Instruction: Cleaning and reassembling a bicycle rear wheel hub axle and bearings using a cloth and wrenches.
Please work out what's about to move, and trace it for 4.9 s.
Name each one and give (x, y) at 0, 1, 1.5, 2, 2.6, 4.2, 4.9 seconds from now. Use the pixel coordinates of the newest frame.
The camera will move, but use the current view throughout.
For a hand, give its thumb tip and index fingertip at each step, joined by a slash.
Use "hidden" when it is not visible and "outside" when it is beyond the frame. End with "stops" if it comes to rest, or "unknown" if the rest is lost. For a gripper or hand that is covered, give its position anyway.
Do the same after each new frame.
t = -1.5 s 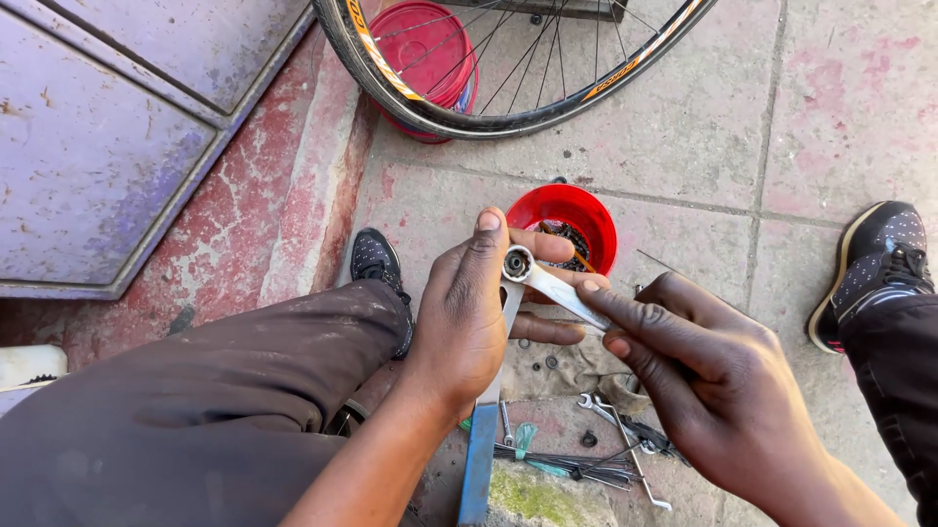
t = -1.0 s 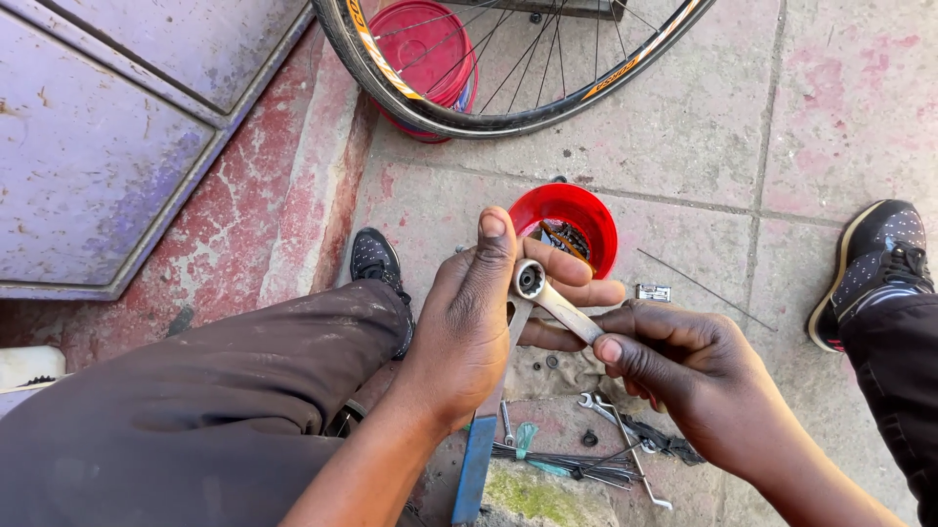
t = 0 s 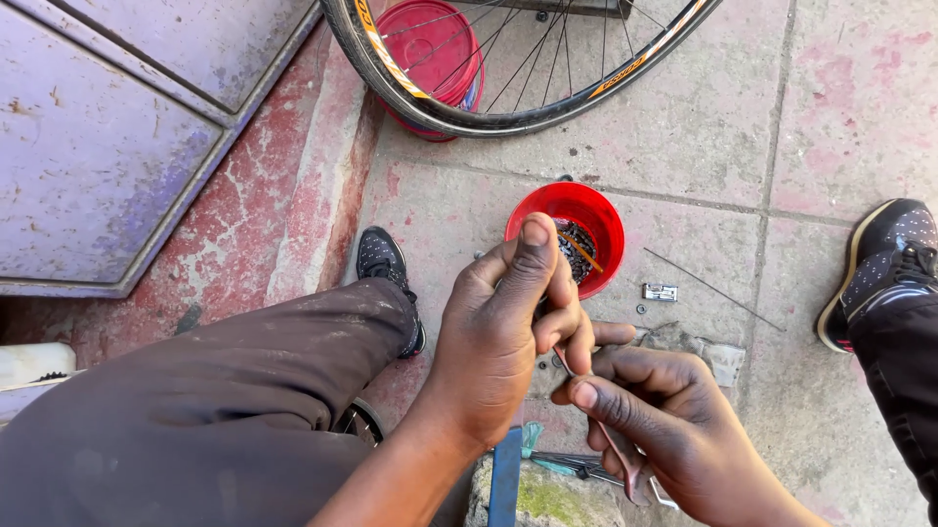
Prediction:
silver combination wrench: (594, 405) (568, 392) (555, 384) (586, 336) (573, 369) (612, 438) (743, 285)
blue-handled cone wrench: (507, 446) (515, 411) (518, 396) (496, 391) (493, 412) (508, 479) (495, 431)
black hub axle with cone: (555, 279) (601, 283) (520, 267) (512, 262) (533, 284) (561, 276) (484, 268)
left hand: (524, 225)/(551, 308) (657, 285)/(626, 382) (434, 192)/(547, 280) (430, 183)/(555, 270) (466, 197)/(576, 292) (630, 263)/(589, 360) (555, 253)/(579, 288)
right hand: (587, 387)/(565, 402) (537, 476)/(549, 482) (568, 413)/(563, 453) (618, 364)/(596, 390) (585, 389)/(593, 439) (534, 504)/(518, 466) (658, 292)/(663, 323)

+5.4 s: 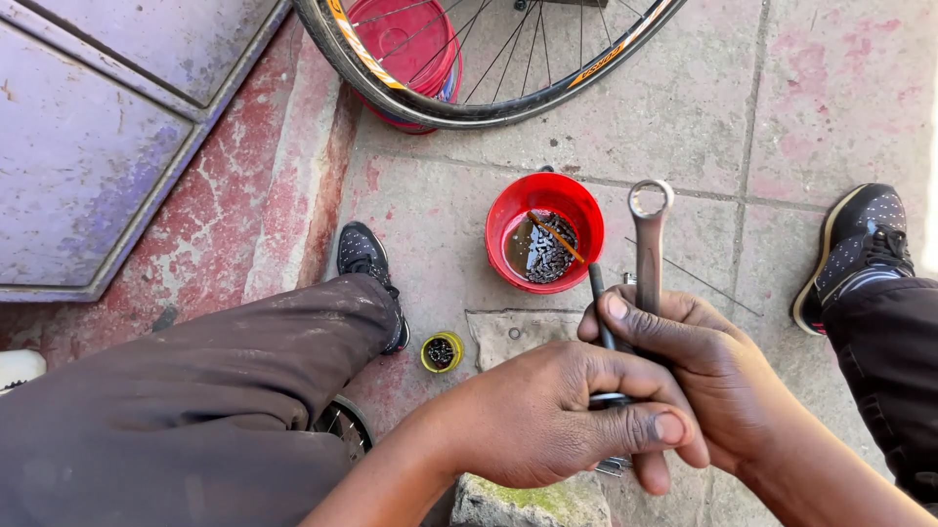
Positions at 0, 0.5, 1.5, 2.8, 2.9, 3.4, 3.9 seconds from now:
silver combination wrench: (648, 285) (672, 267) (690, 278) (726, 276) (726, 276) (641, 269) (573, 345)
blue-handled cone wrench: (604, 401) (577, 358) (533, 314) (452, 295) (454, 296) (534, 345) (558, 360)
black hub axle with cone: (604, 315) (652, 313) (632, 323) (585, 281) (587, 283) (550, 264) (526, 235)
left hand: (672, 425)/(685, 458) (619, 385)/(697, 335) (607, 315)/(607, 300) (550, 266)/(556, 254) (557, 270)/(558, 260) (542, 258)/(545, 255) (519, 232)/(522, 231)
right hand: (622, 302)/(596, 332) (662, 280)/(635, 307) (643, 298)/(640, 326) (687, 322)/(644, 337) (690, 319)/(638, 338) (615, 289)/(599, 292) (575, 373)/(581, 378)

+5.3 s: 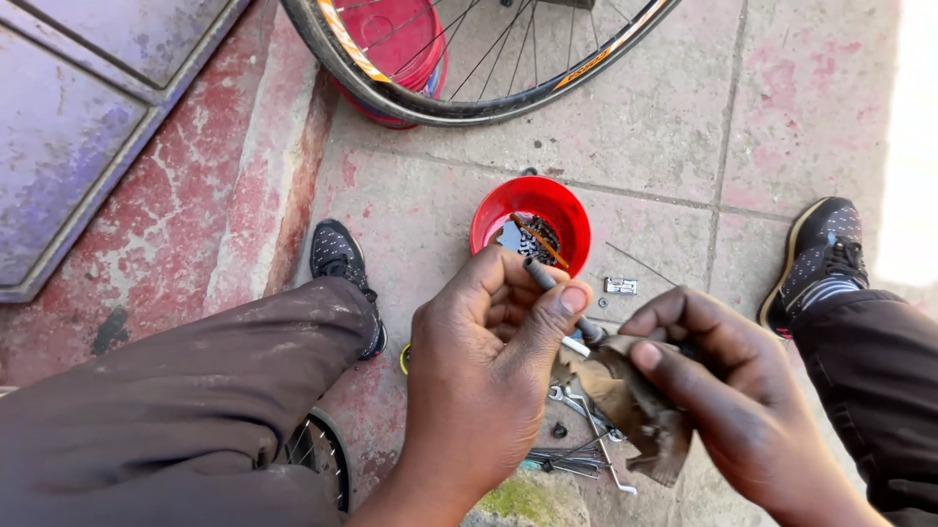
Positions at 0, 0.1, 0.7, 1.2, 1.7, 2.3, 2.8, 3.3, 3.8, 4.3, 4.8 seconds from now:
black hub axle with cone: (566, 303) (561, 301) (586, 324) (609, 350) (597, 311) (559, 334) (565, 332) hidden hidden hidden (557, 374)
dirty brown rag: (638, 403) (631, 401) (634, 426) (638, 434) (686, 409) (635, 417) (627, 412) (643, 346) (573, 466) (614, 490) (623, 465)
left hand: (574, 301)/(562, 308) (573, 302)/(560, 309) (604, 333)/(592, 333) (619, 368)/(627, 357) (597, 322)/(605, 308) (435, 242)/(477, 333) (451, 255)/(490, 349) (478, 256)/(480, 353) (520, 266)/(489, 364) (567, 331)/(540, 398) (453, 242)/(457, 346)
right hand: (647, 353)/(628, 342) (628, 354)/(616, 345) (622, 352)/(596, 356) (617, 346)/(607, 348) (670, 333)/(629, 318) (600, 363)/(594, 352) (578, 379)/(582, 372) (555, 401)/(533, 393) (567, 398)/(526, 410) (553, 407)/(540, 419) (576, 369)/(542, 393)

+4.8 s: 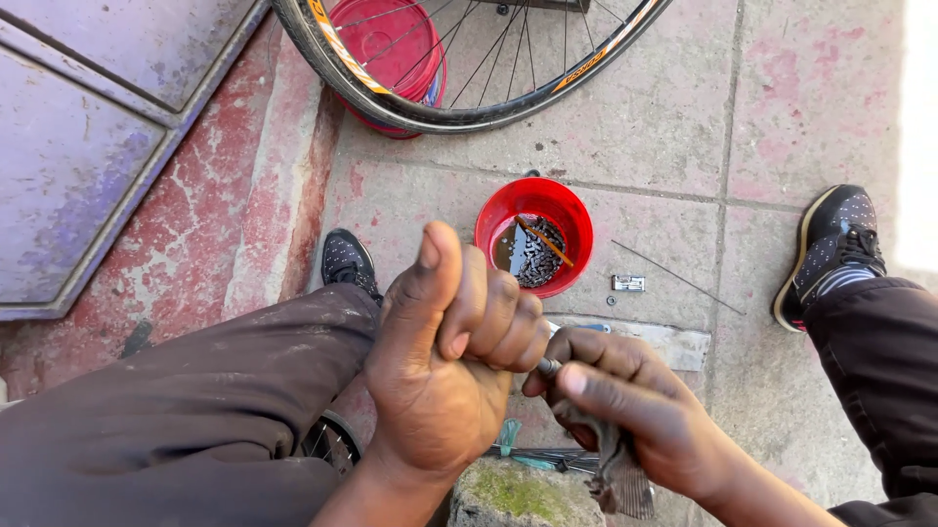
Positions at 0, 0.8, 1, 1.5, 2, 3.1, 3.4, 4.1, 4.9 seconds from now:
black hub axle with cone: (539, 363) (564, 310) (569, 315) (574, 318) hidden (572, 308) (572, 313) hidden hidden
dirty brown rag: (613, 454) (616, 351) (611, 351) (641, 350) (609, 404) (612, 331) (599, 355) (629, 345) (607, 385)
left hand: (434, 236)/(442, 338) (554, 322)/(545, 341) (561, 329)/(549, 340) (567, 335)/(544, 345) (556, 375)/(560, 355) (561, 326)/(548, 326) (565, 334)/(542, 340) (586, 346)/(593, 383) (567, 395)/(567, 392)
right hand: (575, 362)/(542, 387) (635, 327)/(620, 343) (630, 346)/(620, 340) (596, 338)/(619, 344) (581, 315)/(594, 336) (603, 319)/(599, 277) (585, 312)/(580, 342) (604, 318)/(611, 344) (565, 324)/(574, 349)

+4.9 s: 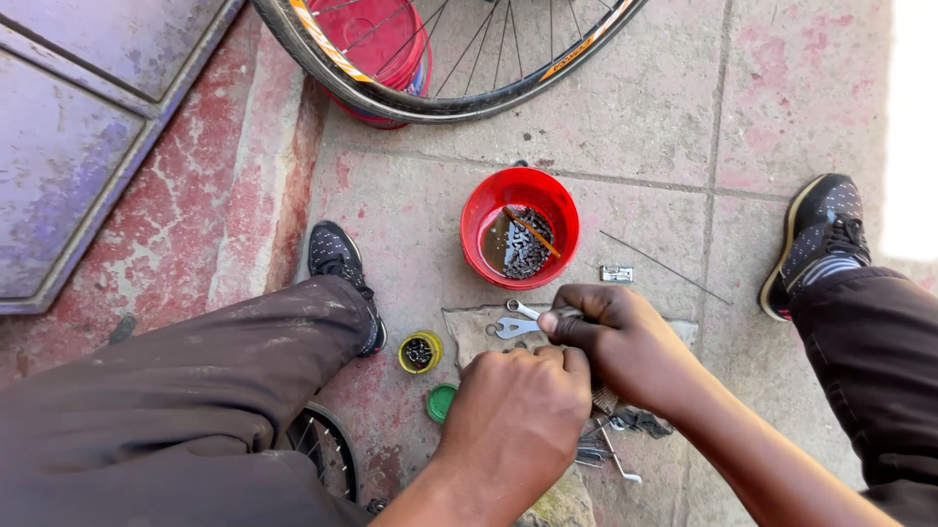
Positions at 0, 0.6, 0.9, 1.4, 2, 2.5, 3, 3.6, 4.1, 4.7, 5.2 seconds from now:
black hub axle with cone: hidden (564, 325) (561, 325) hidden hidden hidden (583, 342) (563, 334) (565, 337) (562, 342) (557, 345)
dirty brown rag: (598, 384) (614, 280) (608, 300) (589, 318) (582, 328) (590, 307) (624, 336) (632, 272) (613, 311) (610, 338) (609, 351)
left hand: (558, 394)/(558, 391) (568, 344)/(543, 352) (560, 343)/(543, 354) (570, 356)/(562, 375) (568, 357)/(548, 380) (575, 370)/(572, 390) (588, 360)/(581, 357) (573, 343)/(575, 336) (573, 347)/(578, 350) (577, 351)/(574, 352) (576, 356)/(572, 358)
right hand: (555, 323)/(565, 348) (626, 263)/(609, 261) (628, 311)/(615, 257) (584, 325)/(598, 349) (579, 329)/(572, 347) (581, 325)/(590, 347) (636, 271)/(618, 282) (661, 279)/(660, 263) (674, 276)/(636, 287) (629, 312)/(596, 307) (628, 331)/(602, 315)

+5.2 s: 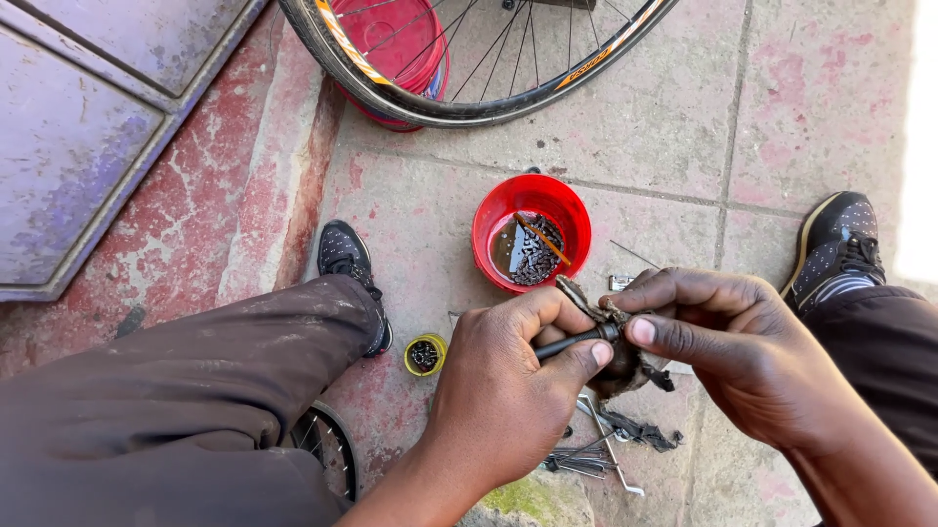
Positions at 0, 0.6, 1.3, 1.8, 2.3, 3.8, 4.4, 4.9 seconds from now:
black hub axle with cone: (572, 343) (573, 340) (574, 336) (576, 324) (572, 336) (598, 325) hidden hidden
dirty brown rag: (621, 351) (620, 371) (606, 361) (630, 325) (609, 353) (669, 361) (587, 327) (692, 343)
left hand: (590, 355)/(586, 357) (606, 364)/(598, 363) (579, 348)/(576, 346) (584, 339)/(571, 326) (579, 342)/(571, 336) (587, 342)/(579, 376) (592, 373)/(579, 395) (495, 362)/(484, 354)
right hand: (641, 332)/(616, 315) (604, 309)/(590, 319) (604, 319)/(606, 318) (657, 269)/(646, 276) (597, 320)/(598, 313) (675, 305)/(634, 293) (609, 340)/(607, 363) (724, 251)/(692, 275)

